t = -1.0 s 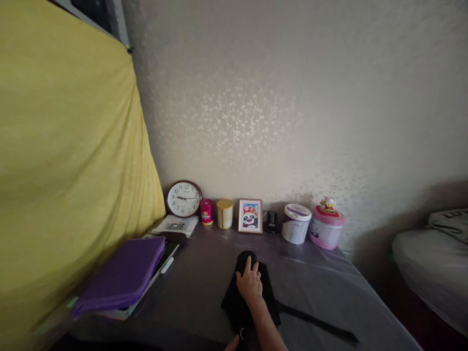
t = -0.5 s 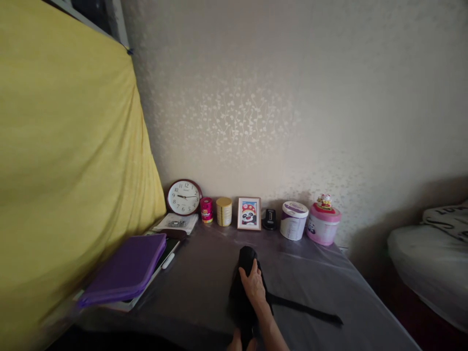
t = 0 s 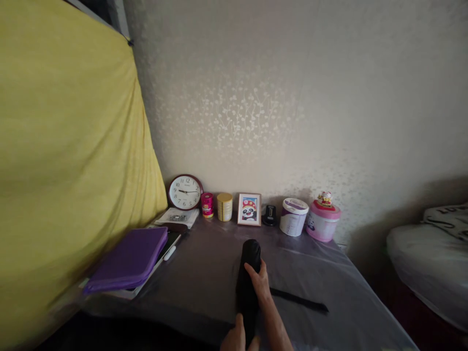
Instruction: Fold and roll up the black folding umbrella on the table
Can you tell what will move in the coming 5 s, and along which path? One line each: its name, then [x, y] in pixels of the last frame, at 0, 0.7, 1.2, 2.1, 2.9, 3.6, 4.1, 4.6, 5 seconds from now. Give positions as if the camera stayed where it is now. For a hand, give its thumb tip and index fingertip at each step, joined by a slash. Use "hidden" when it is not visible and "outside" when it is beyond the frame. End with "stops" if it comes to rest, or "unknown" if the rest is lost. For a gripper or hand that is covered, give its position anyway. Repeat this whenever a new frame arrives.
black folding umbrella: [249, 286] [250, 271] [264, 267] [267, 278] [261, 279] [259, 278] [257, 276] [250, 277] [247, 279]
left hand: [260, 336]/[251, 318] [260, 326]/[257, 305] [272, 325]/[280, 336] [276, 330]/[277, 340] [263, 329]/[250, 296] [253, 327]/[240, 292] [247, 323]/[241, 286] [231, 319]/[232, 279] [225, 313]/[235, 279]
right hand: [248, 262]/[258, 256] [253, 258]/[260, 248] [275, 267]/[272, 254] [272, 256]/[267, 255] [261, 259]/[266, 255] [257, 259]/[262, 255] [254, 261]/[270, 251] [251, 268]/[248, 265] [251, 276]/[250, 279]

